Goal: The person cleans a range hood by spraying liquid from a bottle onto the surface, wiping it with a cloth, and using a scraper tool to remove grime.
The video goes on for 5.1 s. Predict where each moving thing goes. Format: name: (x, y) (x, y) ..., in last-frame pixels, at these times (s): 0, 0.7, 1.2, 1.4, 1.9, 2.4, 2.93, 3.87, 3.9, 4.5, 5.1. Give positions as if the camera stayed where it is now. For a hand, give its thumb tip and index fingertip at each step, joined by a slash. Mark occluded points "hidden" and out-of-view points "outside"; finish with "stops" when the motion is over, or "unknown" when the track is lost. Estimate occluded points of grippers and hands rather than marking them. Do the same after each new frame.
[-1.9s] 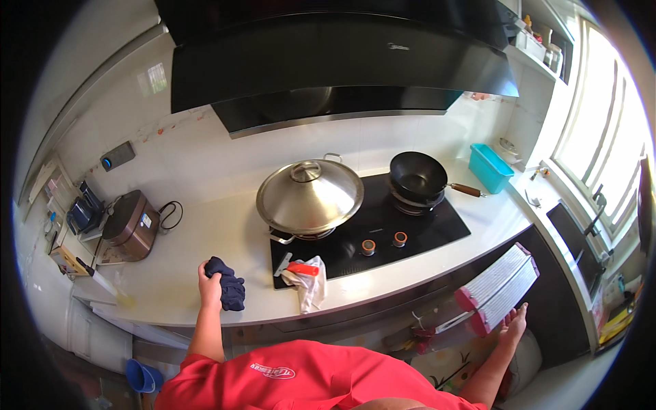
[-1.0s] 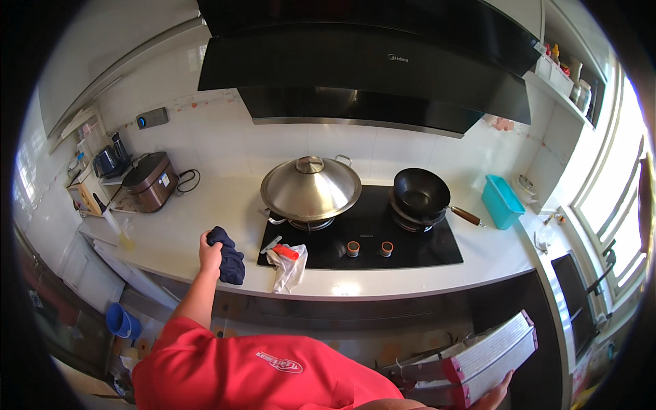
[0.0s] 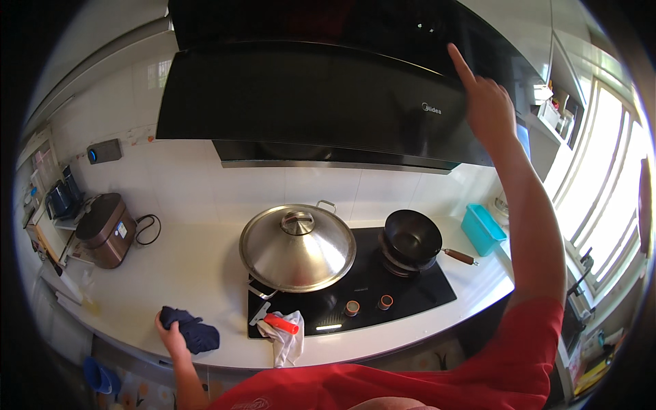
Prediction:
dark blue cloth: (192, 330) (186, 352) (192, 360) (189, 361) (188, 362) (189, 357) (310, 312) (431, 307) (431, 307) (428, 313) (428, 313)
white cloth: (286, 338) (286, 338) (286, 338) (286, 338) (286, 338) (286, 338) (286, 338) (286, 338) (286, 338) (286, 338) (260, 357)
scraper with red handle: (275, 321) (275, 321) (275, 321) (275, 321) (275, 321) (275, 321) (275, 321) (275, 321) (274, 322) (203, 352) (187, 333)
left hand: (174, 323)/(162, 309) (167, 350)/(151, 339) (175, 359)/(157, 349) (173, 360)/(154, 350) (172, 361)/(154, 351) (172, 356)/(153, 344) (268, 299)/(281, 283) (292, 337)/(282, 317) (293, 336)/(286, 315) (221, 370)/(218, 356) (197, 351)/(199, 340)
right hand: (479, 96)/(452, 48) (450, 72)/(425, 35) (442, 64)/(410, 26) (441, 71)/(405, 34) (442, 75)/(409, 40) (391, 203)/(380, 191) (342, 340)/(330, 297) (426, 301)/(432, 291) (425, 304)/(431, 292) (291, 338)/(276, 322) (275, 362)/(262, 352)

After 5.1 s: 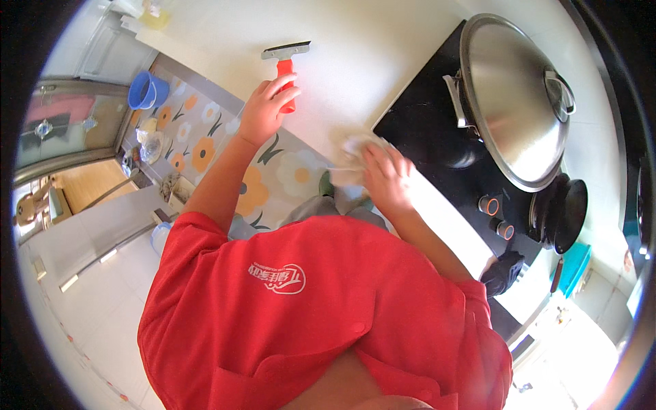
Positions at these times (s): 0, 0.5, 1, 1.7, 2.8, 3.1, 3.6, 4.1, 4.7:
white cloth: (361, 159) (422, 109) (415, 123) (443, 188) stops
spray bottle of yellow cleaner: (141, 10) (141, 10) (141, 10) outside (590, 295) (586, 301) (584, 287) (569, 252) (581, 217)
left hand: (284, 103)/(296, 90) (252, 100)/(277, 81) (144, 24)/(130, 36) outside (515, 278)/(542, 268) (511, 255)/(530, 240) (503, 241)/(520, 227) (485, 233)/(501, 216) (437, 210)/(446, 188)
right hand: (370, 173)/(367, 153) (395, 126)/(413, 99) (417, 141)/(427, 121) (353, 78)/(440, 24) unknown

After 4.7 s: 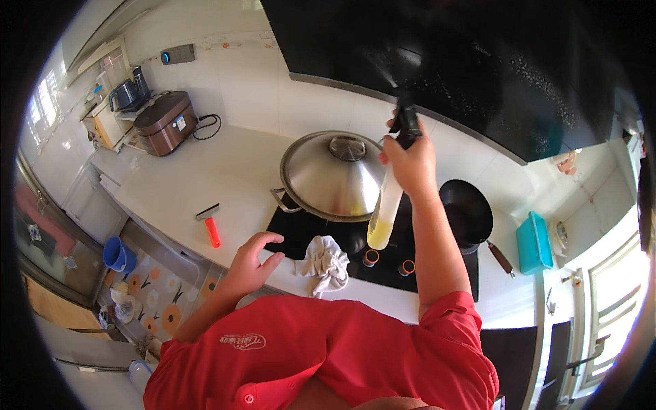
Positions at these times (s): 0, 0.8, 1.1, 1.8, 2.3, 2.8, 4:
spray bottle of yellow cleaner: (391, 189) (513, 206) (557, 205) (410, 112) (335, 151) (321, 182) (159, 176)
left hand: (281, 255)/(279, 240) (295, 248)/(295, 234) (310, 251)/(313, 237) (283, 262)/(282, 247) (256, 265)/(257, 254) (279, 253)/(283, 240) (162, 173)/(156, 172)
right hand: (388, 138)/(393, 124) (556, 168)/(566, 155) (606, 175)/(612, 166) (419, 15)/outside (334, 82)/(339, 72) (323, 126)/(333, 118) (339, 275)/(339, 267)

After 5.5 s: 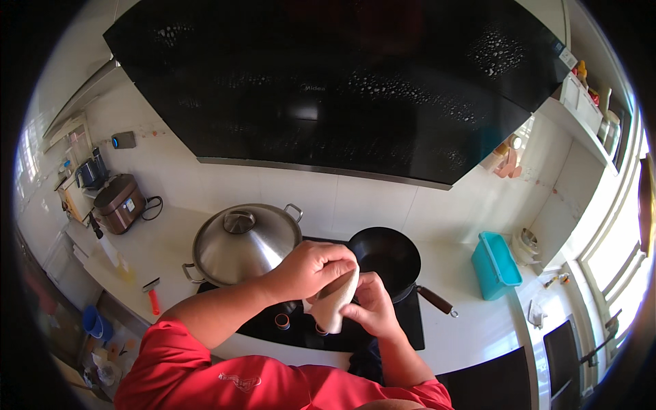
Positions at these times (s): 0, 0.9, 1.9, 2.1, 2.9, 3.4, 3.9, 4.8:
white cloth: (333, 300) (424, 22) (547, 63) outside (132, 61) (359, 26) (536, 108) (169, 87)
left hand: (350, 263)/(351, 264) (277, 279)/(282, 277) (229, 304)/(237, 297) (225, 304)/(232, 297) (161, 310)/(167, 304) (186, 303)/(194, 298) (221, 310)/(229, 302) (173, 321)/(179, 316)
right hand: (344, 313)/(348, 287) (356, 1)/outside (535, 26)/(565, 33) outside (121, 63)/(111, 43) (320, 21)/outside (528, 92)/(553, 94) (152, 90)/(145, 79)

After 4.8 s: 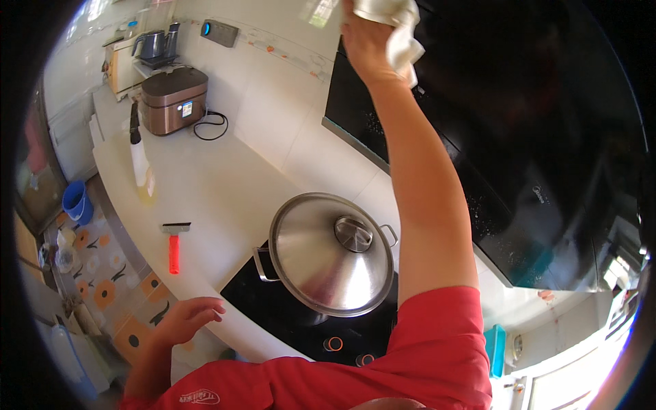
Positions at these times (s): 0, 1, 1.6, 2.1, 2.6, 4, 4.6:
white cloth: (395, 29) (585, 285) (587, 240) (594, 273) (587, 279) (580, 284) (564, 272)
left hand: (212, 312)/(220, 305) (242, 317)/(253, 307) (284, 322)/(291, 312) (303, 336)/(312, 325) (315, 340)/(323, 330) (291, 343)/(296, 333) (288, 325)/(295, 317)
right hand: (357, 7)/outside (587, 268)/(599, 280) (577, 220)/(597, 219) (600, 257)/(606, 269) (595, 260)/(603, 269) (584, 262)/(596, 269) (559, 252)/(578, 261)

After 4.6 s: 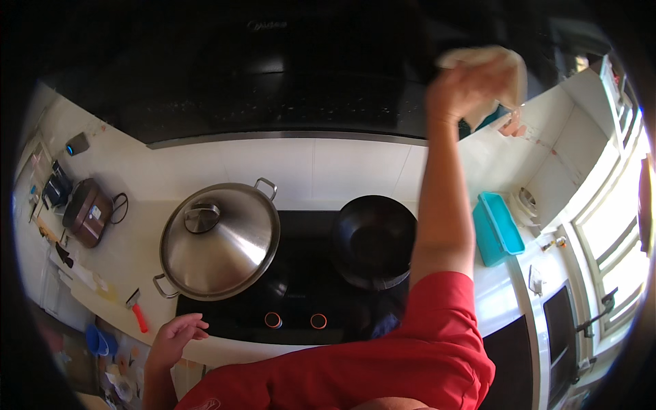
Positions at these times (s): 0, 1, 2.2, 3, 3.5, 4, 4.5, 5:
white cloth: (488, 82) (131, 98) (477, 124) (166, 128) (196, 133) (399, 134) (423, 125) (338, 212)
left hand: (192, 326)/(200, 316) (164, 348)/(169, 339) (172, 341)/(179, 331) (141, 357)/(145, 347) (138, 352)/(144, 342) (182, 334)/(191, 324) (191, 331)/(198, 321) (138, 322)/(128, 327)
right hand: (457, 62)/(497, 54) (146, 98)/(130, 95) (493, 110)/(508, 123) (161, 146)/(165, 138) (205, 111)/(201, 114) (410, 114)/(399, 114) (437, 100)/(430, 100) (342, 184)/(346, 171)

